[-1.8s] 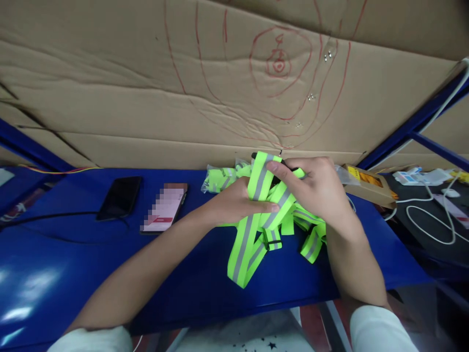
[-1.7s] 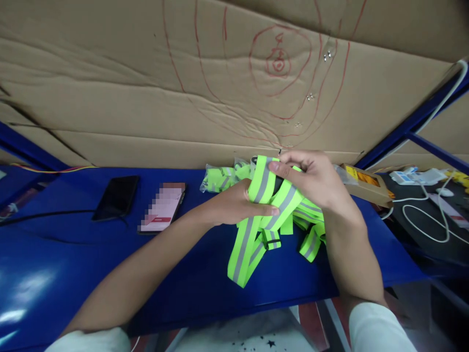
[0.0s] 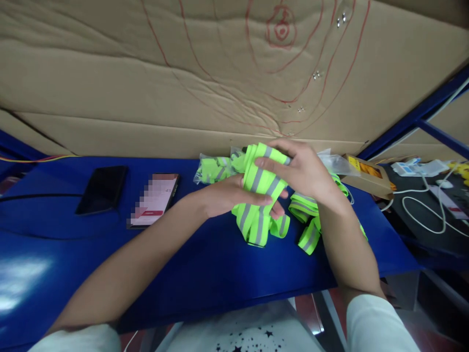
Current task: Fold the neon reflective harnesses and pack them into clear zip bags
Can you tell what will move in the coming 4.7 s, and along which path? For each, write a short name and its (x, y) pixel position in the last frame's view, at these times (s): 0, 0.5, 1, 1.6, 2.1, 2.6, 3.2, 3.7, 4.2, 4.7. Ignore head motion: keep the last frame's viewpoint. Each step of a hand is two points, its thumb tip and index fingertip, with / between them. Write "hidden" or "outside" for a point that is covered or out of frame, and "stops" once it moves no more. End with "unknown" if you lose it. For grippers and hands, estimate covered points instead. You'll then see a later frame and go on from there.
neon reflective harness: (262, 191) (250, 193) (261, 193) (266, 180) (253, 188) (245, 198) (269, 187) (267, 177) (268, 169) (257, 173)
left hand: (276, 205)/(283, 201) (273, 207)/(282, 205) (271, 192)/(276, 184) (280, 210)/(284, 200) (272, 206)/(277, 199) (264, 197)/(266, 196) (272, 210)/(275, 194) (281, 206)/(279, 192) (268, 201)/(260, 199) (258, 198)/(256, 195)
right hand: (252, 161)/(259, 160) (258, 155)/(258, 155) (244, 174)/(250, 159) (262, 148)/(266, 160) (258, 157)/(257, 147) unknown

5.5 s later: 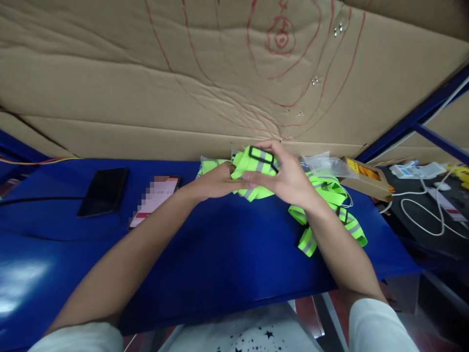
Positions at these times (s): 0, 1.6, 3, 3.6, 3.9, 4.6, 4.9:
neon reflective harness: (254, 172) (320, 173) (297, 191) (292, 194) (294, 194) (276, 227) (269, 246)
clear zip bag: hidden (277, 174) (273, 202) (272, 200) (249, 188) (256, 182) (256, 182)
left hand: (259, 186)/(252, 186) (272, 186)/(280, 155) (283, 213)/(280, 170) (285, 215)/(281, 174) (288, 221)/(288, 177) (265, 228)/(292, 204) (262, 225)/(286, 216)
right hand: (243, 174)/(251, 151) (314, 169)/(330, 154) (285, 196)/(303, 166) (288, 197)/(293, 172) (284, 208)/(295, 178) (274, 246)/(266, 248) (273, 244)/(268, 245)

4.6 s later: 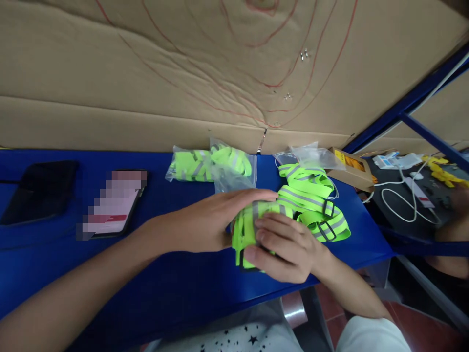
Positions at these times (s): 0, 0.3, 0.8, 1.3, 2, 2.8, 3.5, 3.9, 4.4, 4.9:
neon reflective harness: (258, 229) (250, 251) (267, 211) (254, 181) (252, 181) (252, 187) (245, 203) (253, 194) (268, 207) (267, 213)
clear zip bag: (234, 176) (234, 176) (237, 196) (239, 217) (250, 219) (247, 223) (240, 235) (248, 233) (249, 237) (241, 232)
left hand: (246, 229)/(277, 201) (242, 226)/(271, 214) (266, 234)/(264, 213) (260, 205)/(259, 181) (252, 205)/(256, 183) (254, 212)/(251, 158) (243, 223)/(250, 179) (260, 217)/(251, 153) (267, 238)/(269, 171) (265, 232)/(267, 194)
right hand: (255, 251)/(245, 255) (253, 250)/(247, 252) (268, 246)/(274, 177) (278, 203)/(279, 199) (287, 205)/(285, 207) (280, 206)/(280, 208) (276, 222)/(280, 208) (266, 222)/(269, 184) (268, 224)/(272, 190) (270, 224)/(265, 200)

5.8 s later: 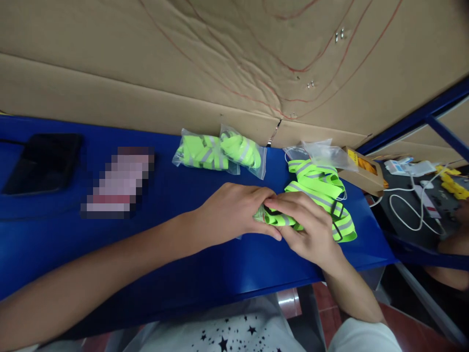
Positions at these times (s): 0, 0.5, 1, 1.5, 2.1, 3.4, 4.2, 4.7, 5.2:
neon reflective harness: (275, 217) (265, 214) (257, 210) (254, 217) (251, 215) (216, 256) (213, 250) (214, 261) (188, 290)
clear zip bag: (258, 219) (260, 217) (233, 227) (237, 225) (244, 218) (217, 251) (214, 247) (216, 255) (198, 281)
left hand: (281, 239)/(269, 205) (280, 239)/(269, 205) (271, 223)/(266, 206) (267, 220)/(256, 212) (274, 193)/(265, 199) (222, 216)/(227, 215) (215, 209)/(223, 212) (222, 241)/(228, 222) (208, 289)/(237, 230)
right hand: (277, 221)/(267, 205) (274, 222)/(269, 205) (273, 213)/(259, 204) (266, 211)/(261, 206) (279, 216)/(274, 181) (246, 211)/(246, 208) (252, 207)/(252, 210) (250, 227)/(243, 217) (267, 228)/(271, 232)

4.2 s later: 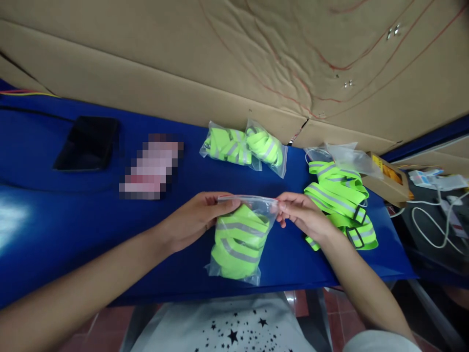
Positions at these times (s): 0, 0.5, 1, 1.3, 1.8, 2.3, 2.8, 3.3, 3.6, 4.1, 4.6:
neon reflective harness: (239, 242) (243, 251) (222, 275) (233, 283) (238, 280) (226, 250) (229, 246) (232, 235) (234, 236) (237, 241) (241, 251)
clear zip bag: (240, 239) (244, 246) (230, 268) (239, 278) (244, 273) (230, 243) (233, 237) (235, 227) (237, 229) (238, 234) (243, 243)
left hand: (245, 202)/(249, 206) (252, 234)/(254, 216) (238, 278)/(262, 225) (248, 297)/(264, 226) (266, 255)/(271, 239) (247, 202)/(253, 213) (241, 201)/(249, 204) (233, 187)/(247, 190) (231, 186)/(242, 186) (236, 192)/(247, 190) (247, 199)/(255, 198)
right hand: (278, 204)/(275, 207) (275, 224)/(269, 213) (294, 227)/(298, 231) (256, 249)/(257, 246) (262, 232)/(265, 240) (275, 244)/(263, 238) (280, 234)/(284, 218) (277, 214)/(274, 211) (275, 211)/(281, 215) (271, 211)/(275, 214) (269, 217)/(273, 220)

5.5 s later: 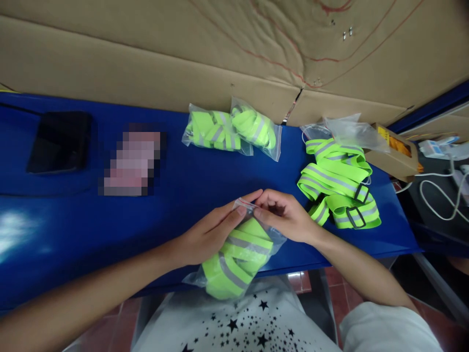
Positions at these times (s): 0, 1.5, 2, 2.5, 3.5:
neon reflective harness: (237, 257) (258, 170) (248, 136) (234, 92) (234, 92)
clear zip bag: (237, 250) (264, 171) (254, 137) (241, 94) (241, 94)
neon reflective harness: (338, 195) (338, 195) (338, 195) (338, 195) (262, 177)
left hand: (248, 205)/(261, 198) (235, 180)/(260, 161) unknown
right hand: (253, 213)/(260, 215) (300, 162)/(283, 171) (376, 153)/(360, 149) (371, 191)/(371, 177) (329, 92)/(294, 41)

